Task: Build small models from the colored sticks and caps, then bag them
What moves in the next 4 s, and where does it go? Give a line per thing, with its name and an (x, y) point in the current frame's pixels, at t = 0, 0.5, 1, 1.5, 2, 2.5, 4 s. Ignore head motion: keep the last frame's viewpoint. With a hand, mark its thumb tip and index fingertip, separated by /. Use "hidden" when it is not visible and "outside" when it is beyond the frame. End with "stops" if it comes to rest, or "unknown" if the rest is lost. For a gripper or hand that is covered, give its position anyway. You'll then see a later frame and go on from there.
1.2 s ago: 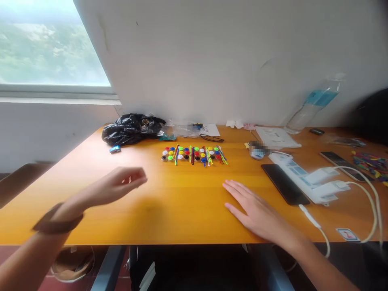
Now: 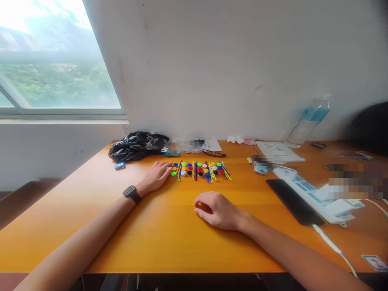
red round cap: (168, 165) (164, 166) (179, 183) (198, 203) stops
left hand: (171, 169)/(174, 165) (167, 166)/(167, 163) (196, 213)/(205, 202) (177, 176)/(179, 174) (178, 176)/(178, 177) (178, 175)/(179, 174) (181, 177)/(183, 175)
right hand: (198, 211)/(200, 212) (201, 207)/(203, 210) (204, 190)/(205, 198) (202, 199)/(202, 206) (202, 200)/(201, 206) stops

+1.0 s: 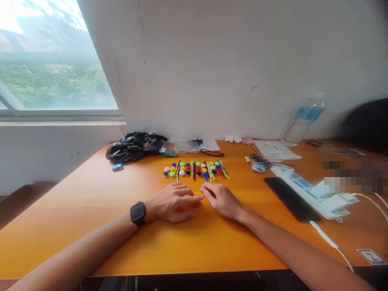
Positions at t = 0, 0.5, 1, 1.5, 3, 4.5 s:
red round cap: (178, 182) (197, 202) stops
left hand: (195, 212)/(204, 201) (176, 175)/(178, 173) (176, 175)/(177, 177) (177, 175)/(178, 174) (180, 176)/(182, 174) (179, 177)/(181, 170)
right hand: (203, 189)/(204, 197) (201, 198)/(201, 205) (201, 198)/(200, 204) (200, 202)/(199, 205) stops

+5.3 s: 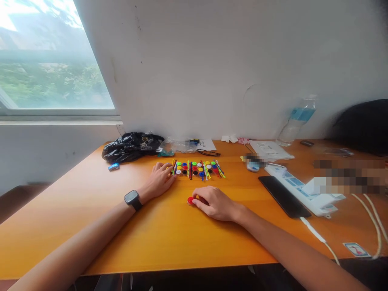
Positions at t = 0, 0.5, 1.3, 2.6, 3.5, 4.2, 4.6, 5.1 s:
red round cap: (190, 200) (194, 197) (196, 195) hidden (199, 199) stops
thin red stick: hidden hidden (196, 184) (197, 190) (202, 190) (201, 190) (201, 192) (199, 194)
left hand: (176, 175)/(177, 170) (173, 171)/(173, 165) (193, 188)/(197, 191) (197, 196)/(194, 198) (186, 176)/(188, 179) (187, 176)/(187, 181) (189, 180)/(188, 184) (185, 177)/(186, 177)
right hand: (194, 201)/(196, 204) (197, 201)/(195, 200) (199, 183)/(199, 186) (199, 191)/(198, 190) (204, 176)/(203, 188) (200, 182)/(204, 188) (198, 188)/(201, 190) (197, 202)/(197, 195)

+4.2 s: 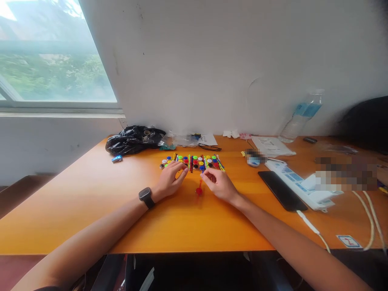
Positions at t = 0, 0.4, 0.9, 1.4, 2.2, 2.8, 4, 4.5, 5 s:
red round cap: (199, 191) (200, 191) (199, 190) (200, 188) (199, 182) (199, 181) (199, 181) (201, 176) (199, 176)
thin red stick: (201, 183) (201, 184) (199, 186) (195, 185) (195, 182) (194, 180) (194, 181) (197, 177) (195, 176)
left hand: (187, 169)/(187, 174) (189, 173)/(189, 176) (186, 169)/(186, 170) (173, 162)/(174, 160) (172, 165)/(174, 159) (172, 163)/(171, 162) (171, 167)/(169, 166) (170, 167)/(170, 167) (171, 164)/(176, 163)
right hand: (200, 175)/(204, 181) (198, 180)/(201, 183) (197, 193)/(197, 187) (198, 192)/(197, 192) (201, 184)/(199, 185) (200, 184)/(198, 184) (200, 184)/(198, 184) (202, 179)/(200, 180) (200, 179)/(199, 177)

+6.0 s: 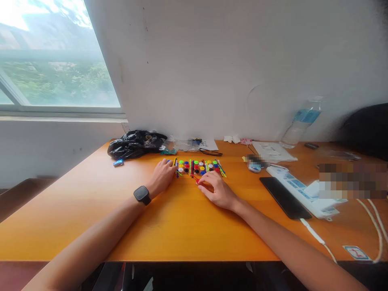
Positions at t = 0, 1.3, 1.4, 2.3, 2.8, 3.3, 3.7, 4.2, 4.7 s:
thin green stick: hidden hidden hidden hidden hidden (185, 194) (194, 204) (193, 202) (192, 214)
left hand: (174, 171)/(174, 175) (173, 171)/(174, 174) (173, 172)/(175, 173) (172, 174)/(175, 175) (172, 174)/(175, 176) (177, 189)/(179, 192) (186, 207)/(185, 204) (190, 206)/(189, 203) (198, 209)/(200, 204)
right hand: (201, 186)/(200, 187) (201, 186)/(199, 186) (201, 187)/(199, 185) (201, 184)/(202, 187) (200, 189)/(201, 191) (200, 189)/(199, 187) (196, 199)/(199, 199) (200, 204)/(201, 207) (203, 210)/(201, 210)

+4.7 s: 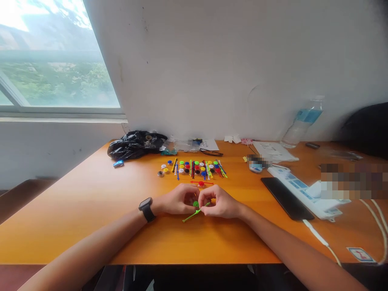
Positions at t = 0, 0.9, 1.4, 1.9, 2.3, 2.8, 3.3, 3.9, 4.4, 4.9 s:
thin green stick: (193, 215) (199, 209) (199, 209) (198, 207) (194, 202) stops
left hand: (199, 211)/(201, 205) (201, 216)/(197, 207) (201, 216)/(198, 208) (199, 212)/(197, 206) (199, 209)/(195, 205) (200, 206)/(198, 205) (200, 205)/(194, 208) (199, 205)/(194, 209) (196, 206)/(194, 209) (199, 208)/(195, 206)
right hand: (204, 211)/(202, 211) (199, 208)/(199, 207) (199, 209)/(200, 208) (202, 207)/(200, 206) (203, 200)/(200, 199) (203, 203)/(201, 201) (204, 203)/(203, 202) stops

